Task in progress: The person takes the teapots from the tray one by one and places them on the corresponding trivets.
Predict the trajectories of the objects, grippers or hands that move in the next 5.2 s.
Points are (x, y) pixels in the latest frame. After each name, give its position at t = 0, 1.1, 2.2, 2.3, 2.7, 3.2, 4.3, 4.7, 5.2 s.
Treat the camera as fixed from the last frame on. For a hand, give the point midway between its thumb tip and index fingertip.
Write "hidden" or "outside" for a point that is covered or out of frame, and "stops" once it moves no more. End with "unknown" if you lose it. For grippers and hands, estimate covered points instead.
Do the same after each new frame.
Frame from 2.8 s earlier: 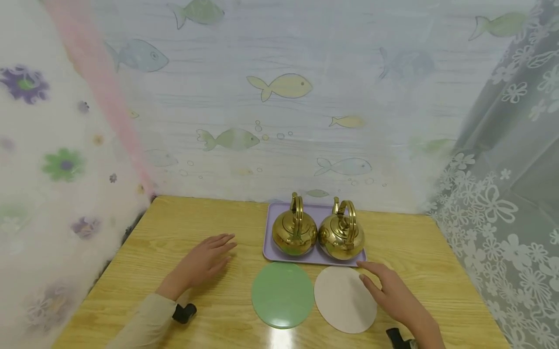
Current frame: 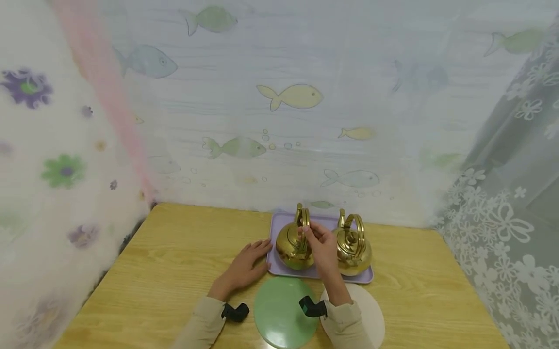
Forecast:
gold teapot: (297, 244) (297, 249) (298, 250) (298, 250) (299, 250) (298, 253) (298, 258) stops
right hand: (301, 223) (302, 225) (305, 228) (305, 229) (305, 230) (305, 232) (305, 236) (304, 239) (302, 242)

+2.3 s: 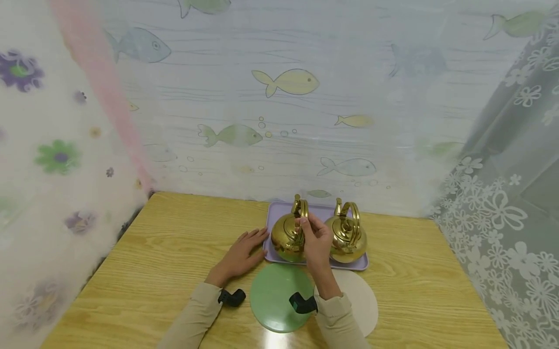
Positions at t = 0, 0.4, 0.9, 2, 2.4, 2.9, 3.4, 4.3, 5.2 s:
gold teapot: (293, 236) (293, 236) (292, 239) (292, 243) (291, 245) (291, 247) (290, 250) (290, 256) (290, 265)
right hand: (299, 215) (299, 216) (299, 218) (299, 222) (298, 225) (296, 227) (295, 231) (294, 238) (297, 248)

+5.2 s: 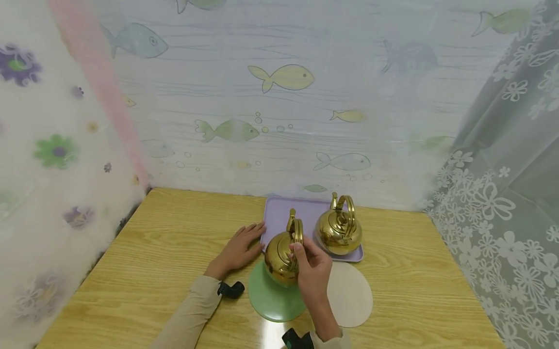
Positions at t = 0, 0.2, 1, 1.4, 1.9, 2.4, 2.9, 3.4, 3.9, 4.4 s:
gold teapot: (286, 257) (286, 259) (286, 265) (286, 270) (287, 276) (286, 282) stops
right hand: (293, 240) (294, 242) (294, 247) (293, 252) (293, 257) (290, 262) (287, 264) (284, 268) (284, 270) (292, 276)

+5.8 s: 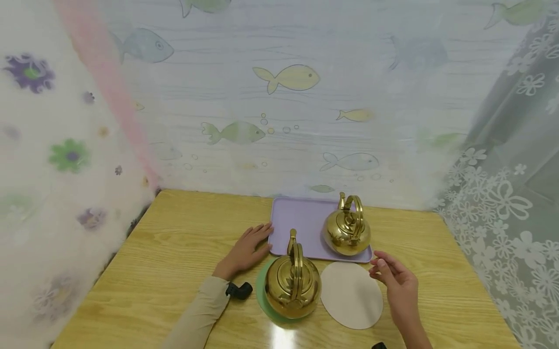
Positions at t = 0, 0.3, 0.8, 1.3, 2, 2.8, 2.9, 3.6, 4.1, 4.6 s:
right hand: (373, 255) (379, 239) (378, 221) (366, 213) (360, 210) (352, 208) (353, 208) (353, 209) (351, 210) (349, 210)

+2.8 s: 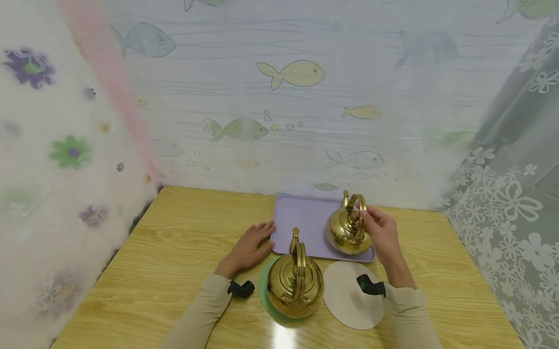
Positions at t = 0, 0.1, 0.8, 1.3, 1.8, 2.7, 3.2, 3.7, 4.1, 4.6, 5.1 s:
gold teapot: (350, 230) (350, 230) (349, 230) (346, 232) (344, 233) (343, 235) (340, 238) (339, 239) stops
right hand: (356, 208) (356, 208) (357, 208) (355, 209) (353, 210) (352, 210) (349, 214) (349, 219) (349, 220) stops

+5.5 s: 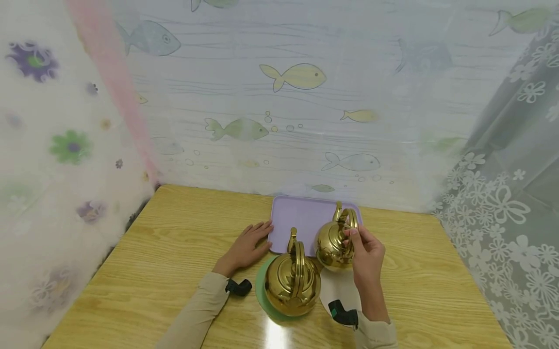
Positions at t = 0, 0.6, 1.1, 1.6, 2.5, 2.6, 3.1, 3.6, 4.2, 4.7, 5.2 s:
gold teapot: (337, 245) (338, 247) (339, 252) (342, 257) (343, 263) (343, 264) (346, 270) (346, 273) (348, 277) (350, 281) (353, 284)
right hand: (347, 228) (349, 232) (352, 236) (354, 243) (355, 251) (355, 252) (357, 257) (359, 261) (362, 265) (364, 267) (368, 271)

